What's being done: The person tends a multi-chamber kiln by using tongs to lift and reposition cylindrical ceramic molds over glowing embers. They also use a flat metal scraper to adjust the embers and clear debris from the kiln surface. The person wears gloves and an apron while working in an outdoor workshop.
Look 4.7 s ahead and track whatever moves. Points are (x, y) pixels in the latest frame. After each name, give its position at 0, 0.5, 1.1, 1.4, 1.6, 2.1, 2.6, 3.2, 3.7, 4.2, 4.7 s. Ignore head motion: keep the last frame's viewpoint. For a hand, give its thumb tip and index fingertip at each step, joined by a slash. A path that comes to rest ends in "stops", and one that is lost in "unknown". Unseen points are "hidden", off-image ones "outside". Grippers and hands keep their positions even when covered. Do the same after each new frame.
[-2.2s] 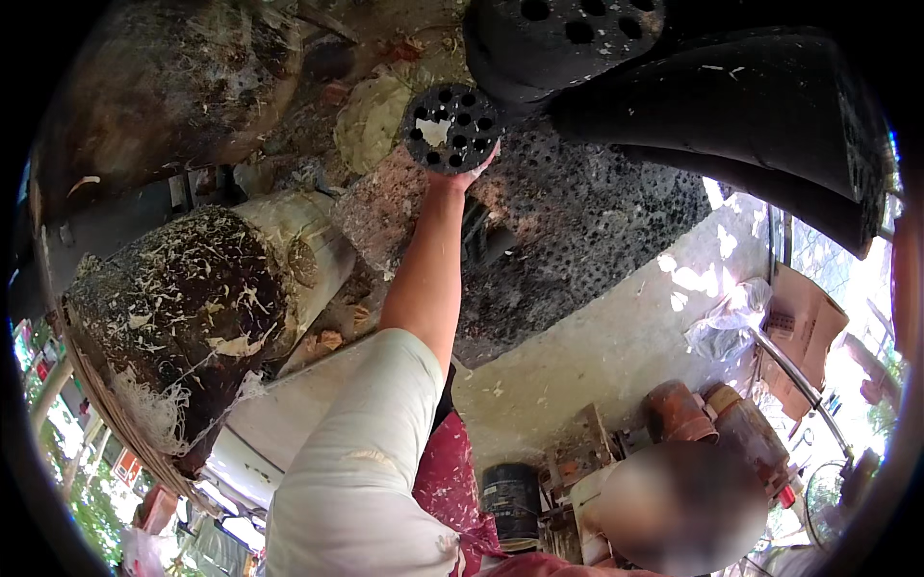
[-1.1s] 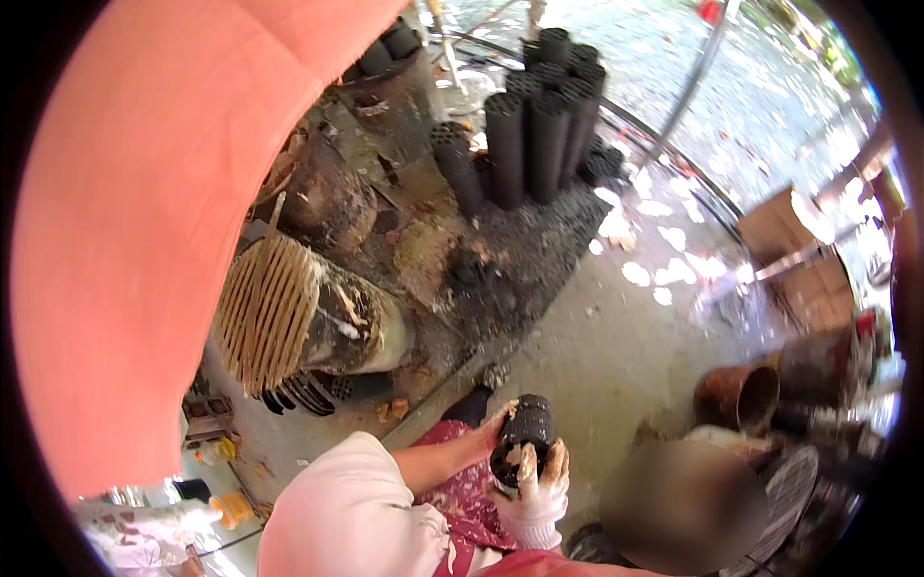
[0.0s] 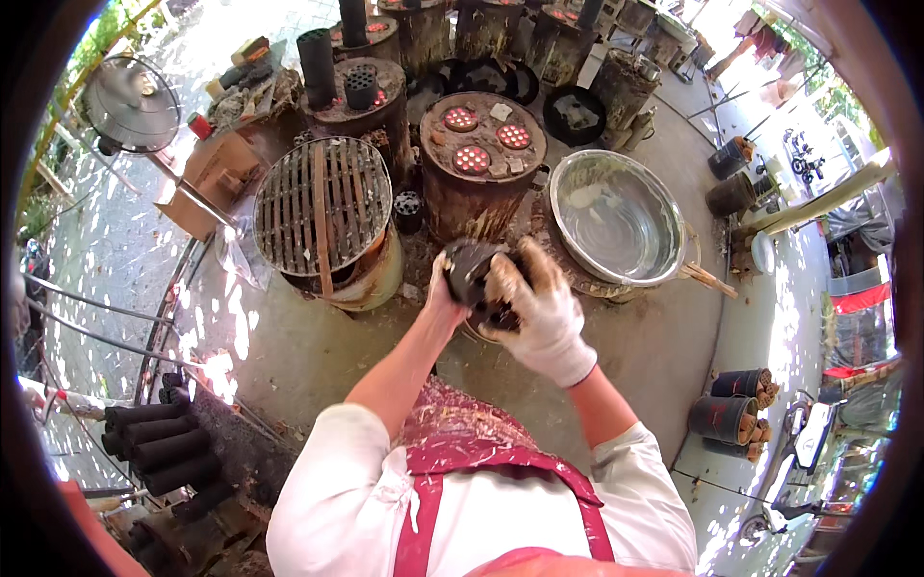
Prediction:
stack of black honeycomb briquettes with a pale patch: (481, 281) (484, 138) (470, 119) stops
left hand: (443, 251)/(477, 247) (465, 146)/(491, 140) (434, 101)/(436, 103) (473, 164)/(459, 154) (529, 337)/(527, 328) (638, 360)/(630, 357) (692, 362)/(686, 356) (733, 347)/(728, 343) (769, 352)/(764, 358) (767, 337)/(763, 340) (770, 305)/(767, 308)
right hand: (499, 330)/(499, 261) (491, 139)/(487, 86) (494, 127)/(508, 77) (577, 370)/(591, 339) (611, 474)/(624, 461) (591, 509)/(589, 512) (637, 477)/(629, 481) (769, 394)/(771, 391) (772, 352)/(773, 373) (779, 331)/(769, 348) (768, 300)/(766, 306)

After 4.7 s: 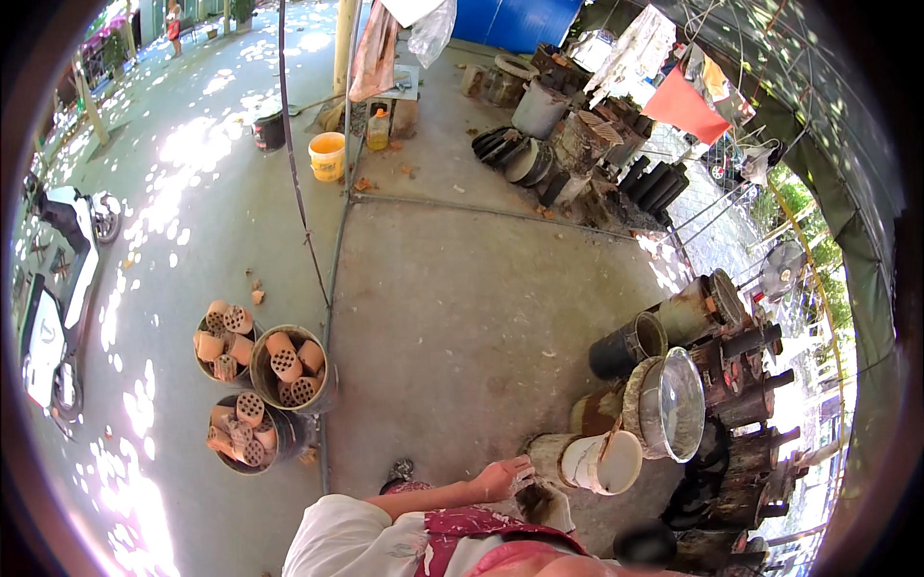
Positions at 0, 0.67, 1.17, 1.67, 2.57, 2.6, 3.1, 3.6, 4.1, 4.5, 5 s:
long iron tongs: hidden hidden hidden outside outside outside outside outside outside outside (752, 575)
flat metal scraper: hidden hidden hidden hidden hidden hidden hidden hidden outside outside (728, 518)
left hand: (528, 482)/(530, 474) (578, 546)/(573, 547) outside (644, 550)/(642, 552) (673, 538)/(670, 535) (678, 539)/(675, 537) outside outside outside outside (724, 526)/(720, 524)
right hand: (541, 483)/(533, 476) (592, 568)/(591, 558) outside outside outside outside outside outside outside outside (789, 560)/(789, 561)

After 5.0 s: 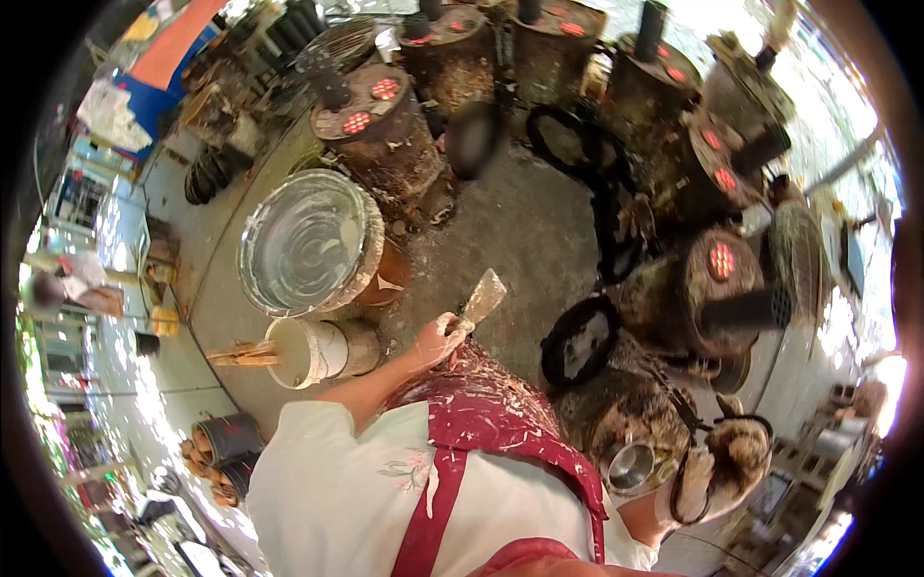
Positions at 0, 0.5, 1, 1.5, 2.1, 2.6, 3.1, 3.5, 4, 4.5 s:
long iron tongs: (681, 407) (557, 190) outside (375, 1) (363, 14) (356, 5) outside outside (372, 27) (356, 34)
flat metal scraper: (478, 304) (403, 210) (388, 153) (366, 149) (348, 152) (349, 151) (351, 126) (355, 130) (347, 143) (346, 147)
glowing honeycomb briquette: (385, 88) (385, 88) (385, 88) (385, 88) (385, 88) (358, 78) (336, 69) stops
left hand: (464, 334)/(463, 329) (397, 239)/(400, 232) (386, 172)/(382, 171) (378, 155)/(374, 161) (357, 161)/(352, 162) (358, 159)/(353, 162) (358, 137)/(354, 138) (362, 140)/(357, 142) (355, 151)/(350, 153) (356, 152)/(350, 156)
right hand: (699, 451)/(731, 433) (536, 86)/(559, 65) outside outside outside outside outside outside outside (341, 11)/(347, 2)

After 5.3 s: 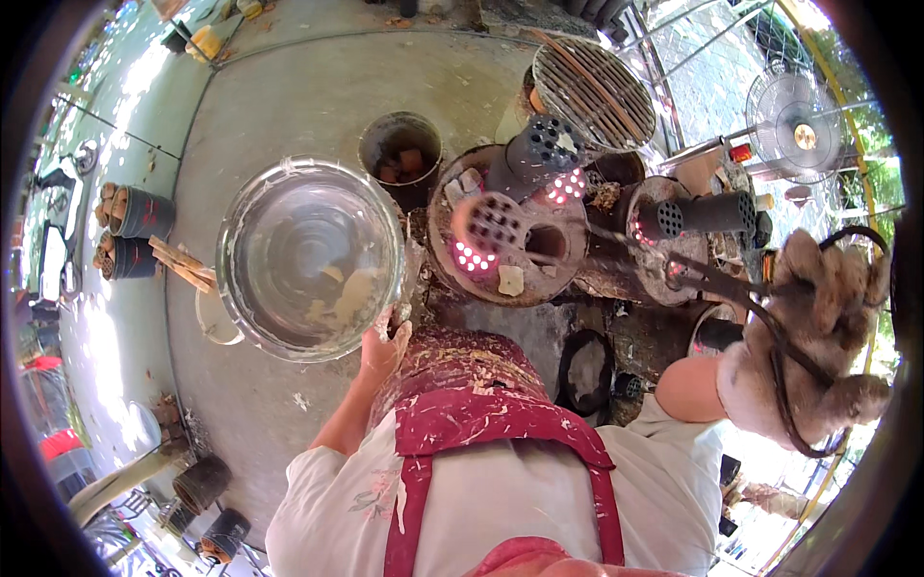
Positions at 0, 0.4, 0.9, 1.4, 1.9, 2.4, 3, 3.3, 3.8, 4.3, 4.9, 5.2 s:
long iron tongs: (710, 280) (627, 225) (604, 290) (561, 265) (631, 307) (720, 305) (682, 258) (647, 236) (657, 265) (593, 301) (554, 283) (540, 264)
flat metal scraper: (403, 296) (376, 295) (387, 291) (373, 295) (385, 283) (400, 278) (415, 281) (411, 283) (407, 279) (387, 287) (372, 292) (368, 289)
glowing honeycomb briquette: (471, 257) (471, 257) (471, 257) (471, 257) (489, 251) (574, 239) (559, 241) (547, 242) stops
spent tan honeycomb briquette: (489, 224) (368, 157) hidden hidden hidden hidden hidden hidden hidden hidden hidden hidden
left hand: (406, 323)/(404, 311) (381, 320)/(378, 309) (394, 316)/(392, 303) (378, 317)/(379, 313) (387, 308)/(387, 303) (400, 310)/(398, 299) (419, 317)/(417, 313) (416, 320)/(413, 314) (411, 312)/(409, 305) (391, 317)/(390, 311) (376, 321)/(373, 314) (371, 321)/(372, 312)
right hand: (863, 406)/(862, 290) (813, 413)/(813, 182) (721, 363)/(732, 264) (668, 273)/(677, 213) (785, 382)/(786, 296) (809, 387)/(820, 303) (753, 269)/(759, 242) (683, 224)/(702, 213) (737, 278)/(739, 240) (684, 355)/(707, 299) (634, 302)/(651, 272) (613, 270)/(621, 248)

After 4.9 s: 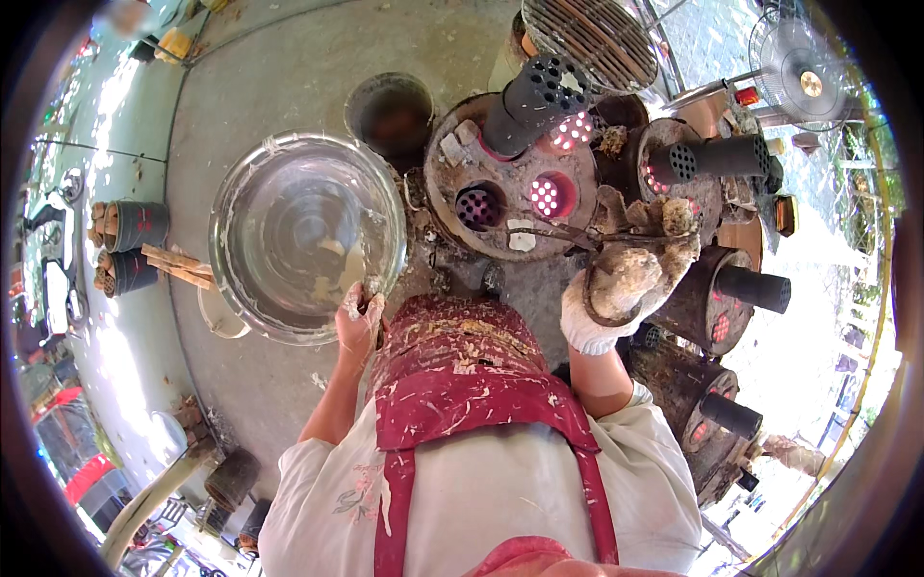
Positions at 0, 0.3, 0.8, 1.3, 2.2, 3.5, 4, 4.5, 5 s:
long iron tongs: (570, 237) (552, 216) (591, 209) (639, 212) (575, 190) (681, 69) (821, 285) (816, 265) (816, 253)
flat metal scraper: (372, 264) (367, 262) (372, 259) (372, 255) (371, 255) (361, 247) (404, 220) (529, 234) (556, 227)
spent tan honeycomb briquette: (478, 206) (478, 207) (475, 205) (472, 205) (489, 199) (358, 74) hidden hidden hidden
left hand: (380, 295)/(376, 288) (375, 295)/(375, 286) (382, 289)/(382, 284) (382, 285)/(382, 281) (383, 288)/(380, 283) (371, 283)/(371, 276) (421, 265)/(415, 253) (542, 289)/(535, 275) (569, 282)/(562, 267)
right hand: (663, 255)/(677, 219) (634, 218)/(640, 193) (719, 193)/(718, 165) (792, 226)/(774, 184) (584, 158)/(588, 136) unknown

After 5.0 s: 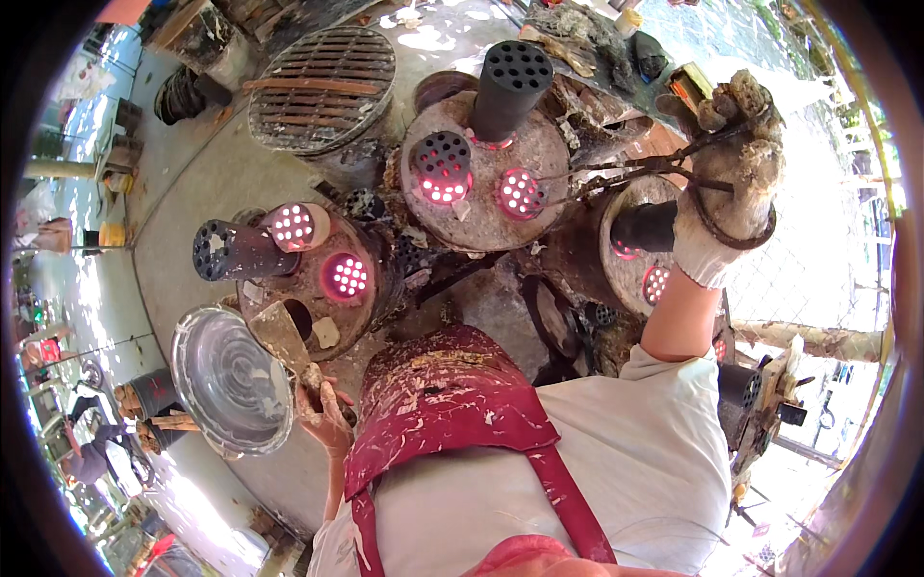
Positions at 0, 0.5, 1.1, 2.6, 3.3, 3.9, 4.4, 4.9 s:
long iron tongs: (650, 166) (630, 171) (613, 161) (613, 171) (608, 172) (560, 149) (608, 152) (695, 411)
flat metal scraper: (289, 346) (281, 354) (282, 363) (307, 321) (313, 317) (311, 318) (313, 320) (288, 319)
half-glowing grey honeycomb briquette: (520, 193) (518, 194) (518, 193) (544, 130) stops
brightly glowing honeycomb briquette: hidden hidden hidden (526, 174) (526, 174) (514, 175) (505, 174) (589, 299)
left hand: (323, 383)/(316, 371) (319, 390)/(308, 377) (317, 394)/(312, 385) (336, 362)/(332, 352) (341, 359)/(335, 348) (340, 360)/(334, 350) (341, 363)/(335, 353) (309, 369)/(306, 352)
right hand: (766, 162)/(740, 87) (770, 158)/(738, 84) (709, 123)/(702, 89) (677, 180)/(692, 123) (668, 187)/(687, 130) (607, 117)/(596, 83) (696, 134)/(700, 76) (763, 523)/(780, 495)

